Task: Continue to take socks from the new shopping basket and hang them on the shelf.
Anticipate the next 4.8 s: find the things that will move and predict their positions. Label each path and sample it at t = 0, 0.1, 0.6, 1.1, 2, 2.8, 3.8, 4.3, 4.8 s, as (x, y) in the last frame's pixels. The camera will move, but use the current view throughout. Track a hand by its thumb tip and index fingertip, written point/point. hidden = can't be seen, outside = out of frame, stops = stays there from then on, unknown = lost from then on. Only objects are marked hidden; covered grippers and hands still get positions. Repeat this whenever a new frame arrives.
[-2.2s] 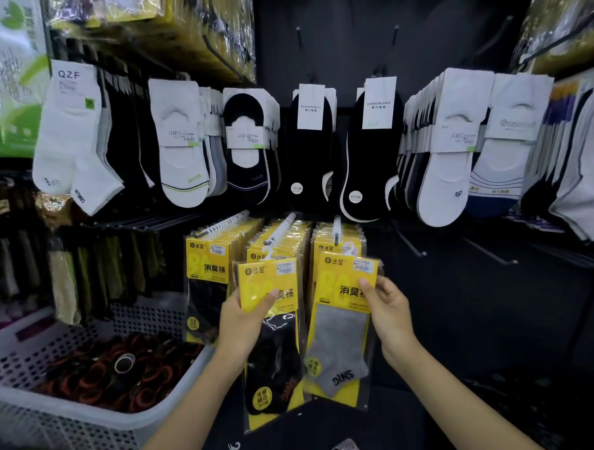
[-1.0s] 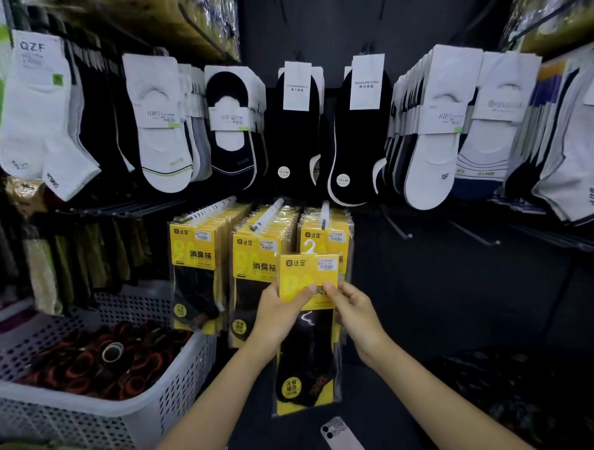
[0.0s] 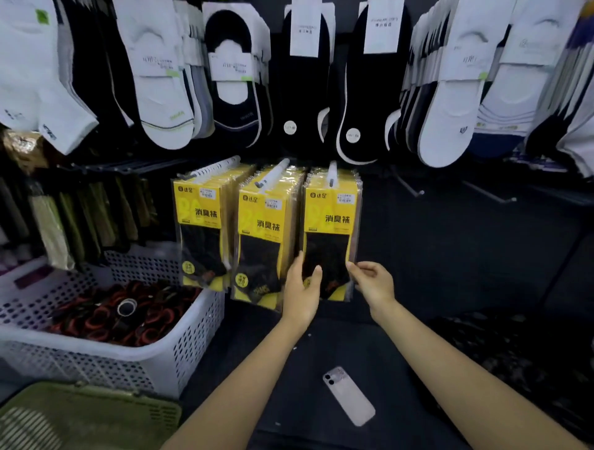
black socks with red logo in yellow pack: hidden hidden outside outside outside (367, 394) (457, 289) (414, 252) (424, 212)
gray socks in yellow pack: hidden hidden hidden hidden hidden hidden (340, 289) (339, 283) (362, 300)
left hand: (320, 264)/(302, 247) (321, 303)/(307, 285) outside outside outside (342, 366)/(340, 355) (325, 236)/(320, 274) (325, 230)/(323, 273) (361, 252)/(360, 253)
right hand: (346, 263)/(354, 264) (350, 298)/(357, 296) outside outside outside (411, 384)/(430, 356) (450, 242)/(443, 237) (419, 235)/(418, 239) (389, 246)/(385, 245)

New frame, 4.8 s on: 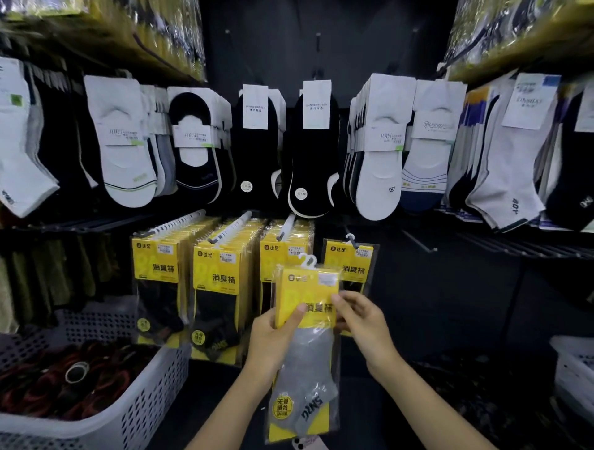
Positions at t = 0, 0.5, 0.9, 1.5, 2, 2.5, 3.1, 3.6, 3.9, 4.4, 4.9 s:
gray socks in yellow pack: (305, 353) (359, 340) (356, 322) (350, 293) (333, 263) hidden hidden hidden hidden hidden hidden
black socks with red logo in yellow pack: hidden (282, 344) (272, 337) (294, 348) (364, 330) (353, 307) (354, 295) stops
black socks with olive logo in yellow pack: hidden hidden hidden hidden hidden hidden outside outside outside outside (302, 388)
left hand: (305, 304)/(306, 305) (271, 291)/(276, 310) (257, 284)/(247, 314) (289, 296)/(296, 306) (347, 307)/(335, 281) (344, 317)/(323, 293) outside outside outside (281, 448)/(291, 441) (220, 336)/(237, 336)
right hand: (332, 296)/(330, 296) (384, 285)/(379, 280) (368, 265)/(364, 261) (371, 296)/(374, 300) (380, 283)/(377, 278) (364, 286)/(367, 290) outside outside outside (313, 437)/(326, 425) (320, 327)/(321, 321)

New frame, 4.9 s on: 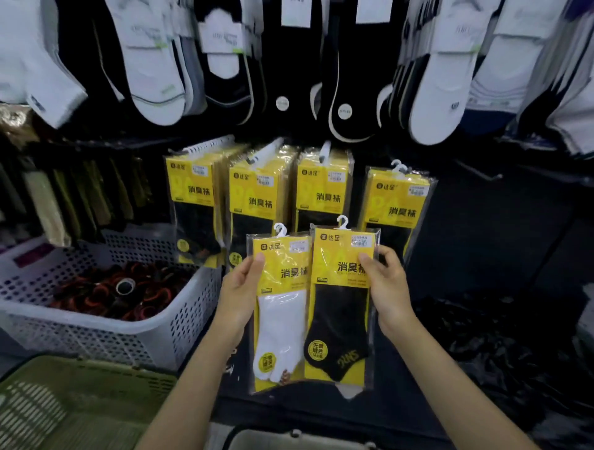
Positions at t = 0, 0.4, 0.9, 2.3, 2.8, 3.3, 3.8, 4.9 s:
black socks with olive logo in yellow pack: (341, 306) (322, 240) (321, 227) hidden hidden hidden hidden hidden
white socks with red logo in yellow pack: (280, 314) (244, 266) (262, 273) (316, 230) hidden hidden hidden hidden
plain black socks in yellow pack: hidden hidden hidden (258, 254) (319, 252) (316, 242) (320, 224) (320, 224)
left hand: (262, 254)/(278, 257) (217, 202)/(222, 216) (244, 207)/(258, 213) (244, 194)/(255, 198) (305, 196)/(305, 190) (303, 195)/(287, 182) (295, 304)/(287, 287) outside
right hand: (361, 253)/(363, 247) (340, 186)/(346, 180) (338, 202)/(352, 195) (341, 180)/(352, 169) (334, 208)/(334, 198) (333, 193)/(333, 197) (340, 296)/(345, 288) outside

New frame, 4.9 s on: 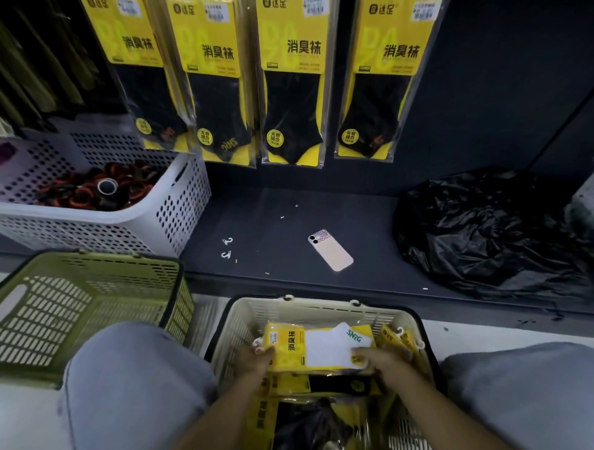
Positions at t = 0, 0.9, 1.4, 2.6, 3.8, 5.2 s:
white socks with green logo in yellow pack: (318, 347) (299, 243) (347, 196) (378, 77) (361, 57) hidden
black socks with red logo in yellow pack: hidden hidden hidden (297, 101) (409, 109) (369, 33)
plain black socks in yellow pack: hidden hidden hidden hidden (292, 87) (403, 105)
black socks with red logo in yellow pack: hidden hidden hidden hidden (234, 36) (297, 112)
left hand: (275, 349)/(263, 350) (292, 248)/(280, 237) (342, 185)/(328, 168) (278, 32)/(263, 82) (256, 19)/(254, 80) (276, 23)/(259, 76)
right hand: (349, 354)/(357, 354) (340, 270)/(337, 257) (358, 154)/(366, 137) (408, 81)/(417, 89) (438, 39)/(433, 34) (450, 27)/(440, 28)

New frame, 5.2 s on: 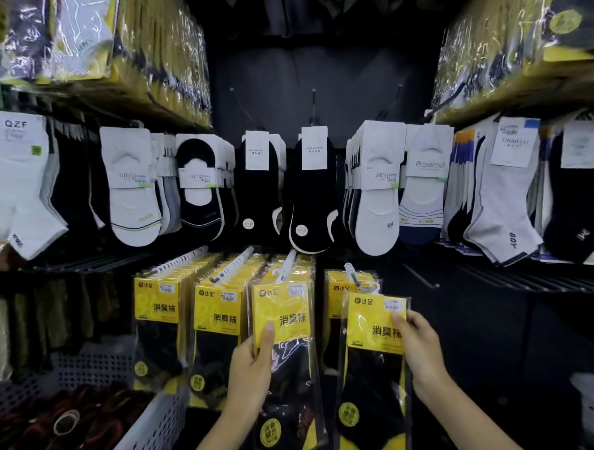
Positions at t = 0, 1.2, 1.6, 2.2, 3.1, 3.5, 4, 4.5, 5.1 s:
plain black socks in yellow pack: (373, 371) (353, 290) hidden hidden hidden hidden hidden hidden hidden
black socks with red logo in yellow pack: (286, 364) (348, 379) (366, 361) (353, 341) stops
left hand: (272, 323)/(256, 358) (334, 342)/(339, 337) (342, 334)/(328, 312) (335, 369)/(321, 349) outside outside outside outside outside/(294, 436)
right hand: (393, 313)/(386, 312) (359, 333)/(354, 328) (368, 309)/(366, 306) (375, 354)/(388, 351) outside outside outside outside outside/(391, 429)

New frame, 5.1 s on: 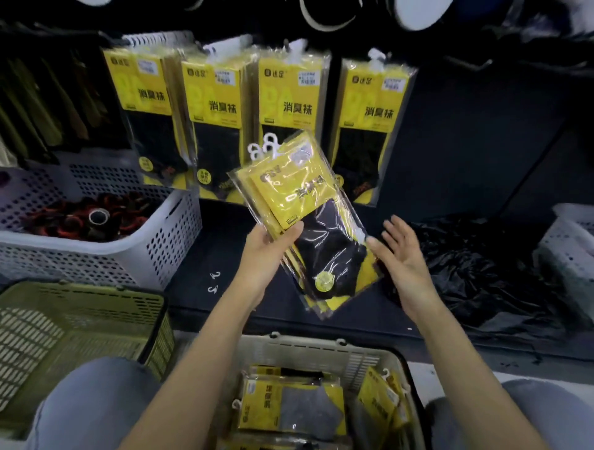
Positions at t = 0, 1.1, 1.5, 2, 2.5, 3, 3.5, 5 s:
plain black socks in yellow pack: (314, 223) (382, 157) (363, 143) (389, 87) (389, 87) hidden hidden hidden
plain white socks in yellow pack: hidden (293, 139) (296, 144) (334, 165) (379, 160) (363, 144) (389, 94) hidden
plain black socks in yellow pack: hidden hidden hidden hidden (288, 151) (295, 163) (328, 186) (386, 78)
plain black socks in yellow pack: hidden hidden hidden hidden hidden hidden (304, 104) (340, 172)
left hand: (301, 223)/(297, 211) (271, 92)/(276, 121) (273, 94)/(279, 122) (326, 121)/(324, 129) (275, 95)/(254, 139) (284, 102)/(269, 144) (333, 118)/(330, 131) (342, 121)/(349, 143)
right hand: (368, 239)/(386, 214) (398, 112)/(392, 109) (384, 131)/(392, 142) (350, 122)/(349, 124) (404, 115)/(399, 116) (385, 131)/(400, 136) (363, 127)/(355, 138) (366, 121)/(351, 127)

